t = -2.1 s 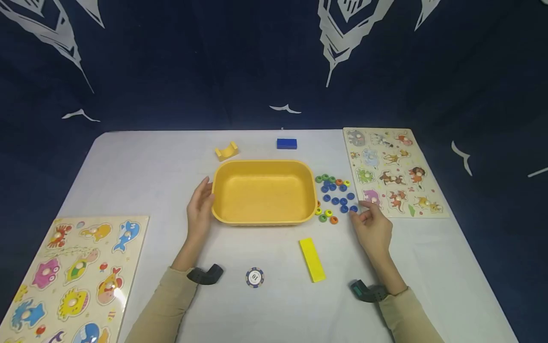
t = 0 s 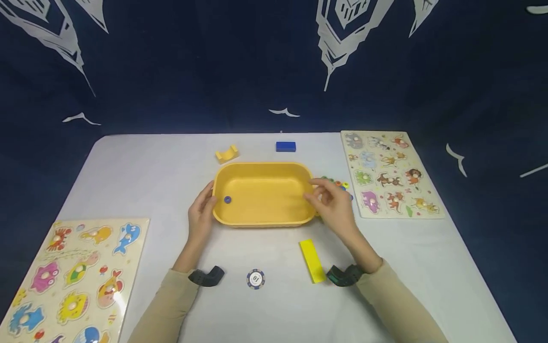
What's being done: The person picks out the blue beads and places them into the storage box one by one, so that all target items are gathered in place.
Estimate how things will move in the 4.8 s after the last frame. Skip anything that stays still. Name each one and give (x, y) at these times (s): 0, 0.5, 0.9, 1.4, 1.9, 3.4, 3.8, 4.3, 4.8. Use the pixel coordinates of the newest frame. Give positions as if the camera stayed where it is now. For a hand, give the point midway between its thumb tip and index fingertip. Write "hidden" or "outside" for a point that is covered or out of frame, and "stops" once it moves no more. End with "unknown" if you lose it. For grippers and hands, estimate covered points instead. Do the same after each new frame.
blue bead: (343, 210) (343, 210) (344, 210) (299, 182) (238, 200) stops
blue bead: (334, 202) (334, 202) (334, 202) (334, 202) (334, 202) (335, 202) (326, 184) (255, 183) (239, 194)
right hand: (311, 189) (352, 203) (349, 210) (303, 185) (242, 200) (338, 203) (329, 184) (260, 183) (246, 194)

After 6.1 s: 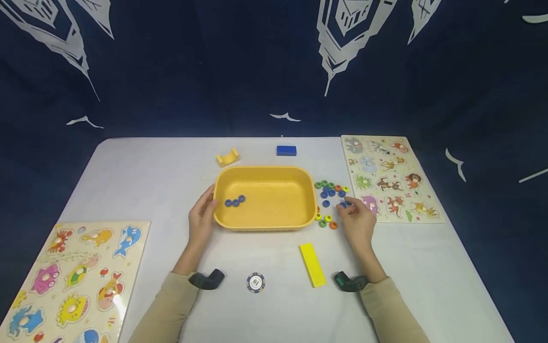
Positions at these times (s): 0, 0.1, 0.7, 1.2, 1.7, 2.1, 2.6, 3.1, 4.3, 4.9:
blue bead: (344, 204) (344, 204) (327, 188) (254, 195) (242, 200) stops
blue bead: (349, 202) (349, 202) (349, 202) (349, 202) (349, 202) (349, 202) (349, 202) (350, 200) (249, 196) (244, 197)
right hand: (348, 202) (347, 203) (330, 187) (261, 195) (250, 199) (303, 187) (360, 193) (355, 200) (253, 198) (275, 185)

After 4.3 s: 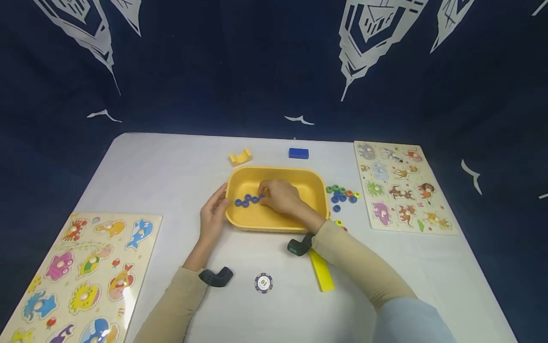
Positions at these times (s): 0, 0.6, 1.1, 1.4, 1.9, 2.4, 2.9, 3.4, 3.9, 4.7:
blue bead: (353, 199) (353, 199) (353, 199) (353, 199) (352, 199) (348, 190) (277, 193) (261, 198) stops
right hand: (265, 199) (288, 187) (358, 190) (362, 193) (358, 200) (351, 191) (284, 193) (267, 197) (321, 188) (343, 206)

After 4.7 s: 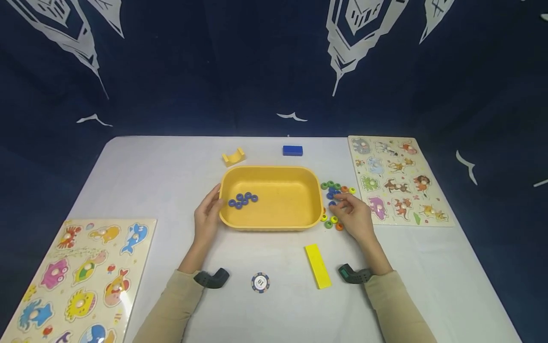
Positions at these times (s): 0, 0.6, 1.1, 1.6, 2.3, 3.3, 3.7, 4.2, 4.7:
blue bead: (332, 203) (314, 186) (264, 197) (252, 199) stops
blue bead: (337, 194) (337, 194) (337, 194) (337, 194) hidden (337, 194) (324, 182) (268, 187) (256, 196)
right hand: (338, 202) (320, 188) (271, 197) (263, 197) (338, 184) (343, 194) (328, 183) (274, 188) (264, 193)

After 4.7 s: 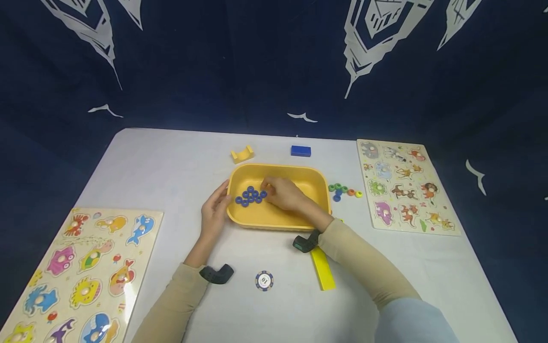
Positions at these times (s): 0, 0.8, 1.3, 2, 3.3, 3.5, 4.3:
blue bead: (337, 198) (337, 198) (337, 197) (326, 184) (266, 197) stops
right hand: (271, 192) (347, 189) (343, 196) (330, 183) (290, 189) (322, 184) (345, 192)

